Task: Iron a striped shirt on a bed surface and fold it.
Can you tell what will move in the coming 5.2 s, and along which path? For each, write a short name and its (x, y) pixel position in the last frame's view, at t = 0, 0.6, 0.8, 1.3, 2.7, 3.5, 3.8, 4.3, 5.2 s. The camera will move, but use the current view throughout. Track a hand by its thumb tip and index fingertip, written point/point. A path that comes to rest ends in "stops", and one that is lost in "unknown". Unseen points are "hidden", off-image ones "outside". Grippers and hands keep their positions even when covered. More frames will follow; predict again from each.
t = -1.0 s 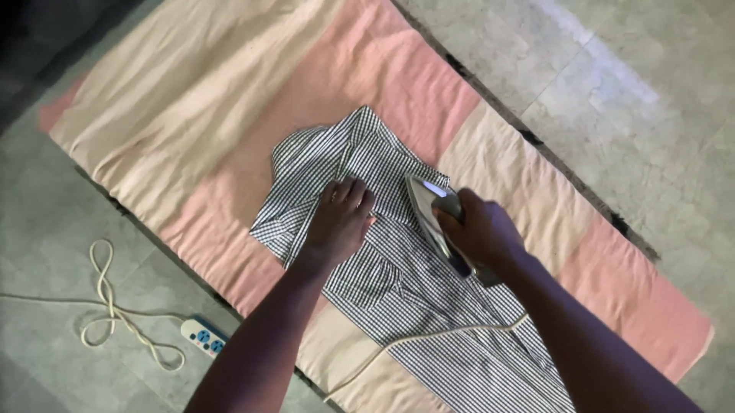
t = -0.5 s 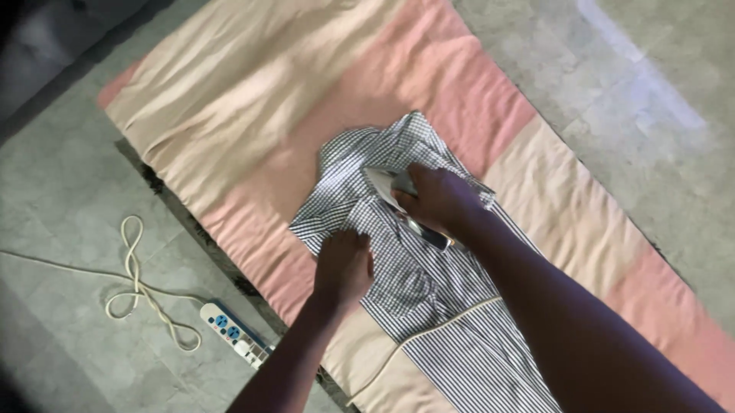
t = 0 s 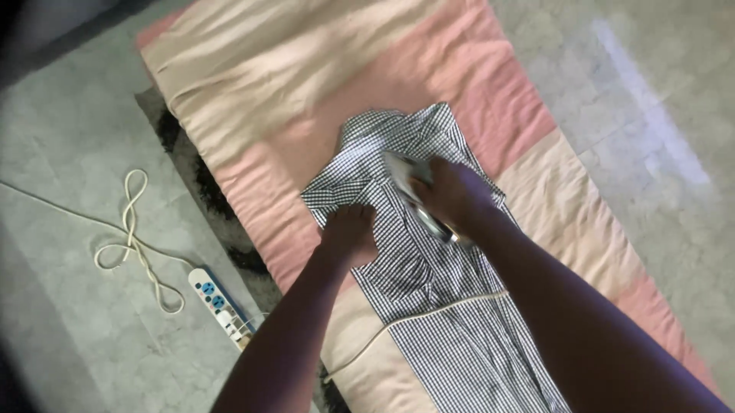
steam iron: (425, 197) (433, 187) (433, 187) (437, 184) (464, 153) (487, 159) (525, 169) (480, 221) (492, 243)
left hand: (365, 237)/(370, 216) (363, 248)/(363, 213) (364, 243)/(364, 213) (365, 238)/(364, 213) (368, 249)/(369, 222) (364, 243)/(363, 217) (360, 240)/(362, 210) (357, 236)/(357, 211) (390, 216)/(401, 187)
right hand: (414, 182)/(431, 171) (418, 169)/(431, 160) (420, 169)/(437, 163) (431, 156)/(447, 163) (452, 127)/(462, 127) (473, 139)/(477, 132) (515, 139)/(521, 140) (466, 216)/(473, 202) (480, 230)/(492, 229)

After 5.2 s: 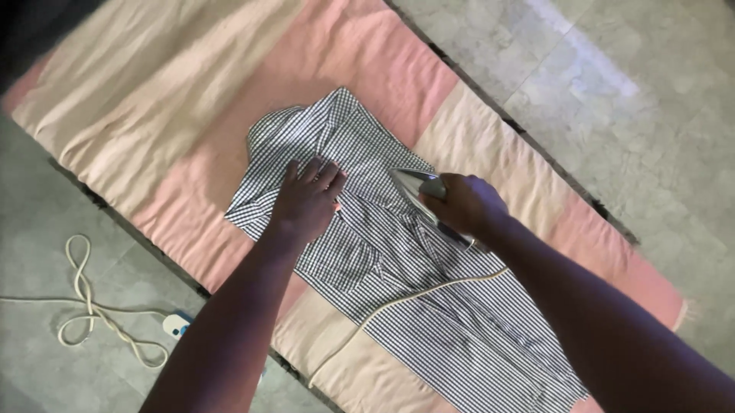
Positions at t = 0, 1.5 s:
steam iron: (436, 206) (520, 299)
left hand: (337, 205)/(341, 174) (398, 370)/(393, 351)
right hand: (422, 197)/(435, 193) (503, 287)/(512, 276)

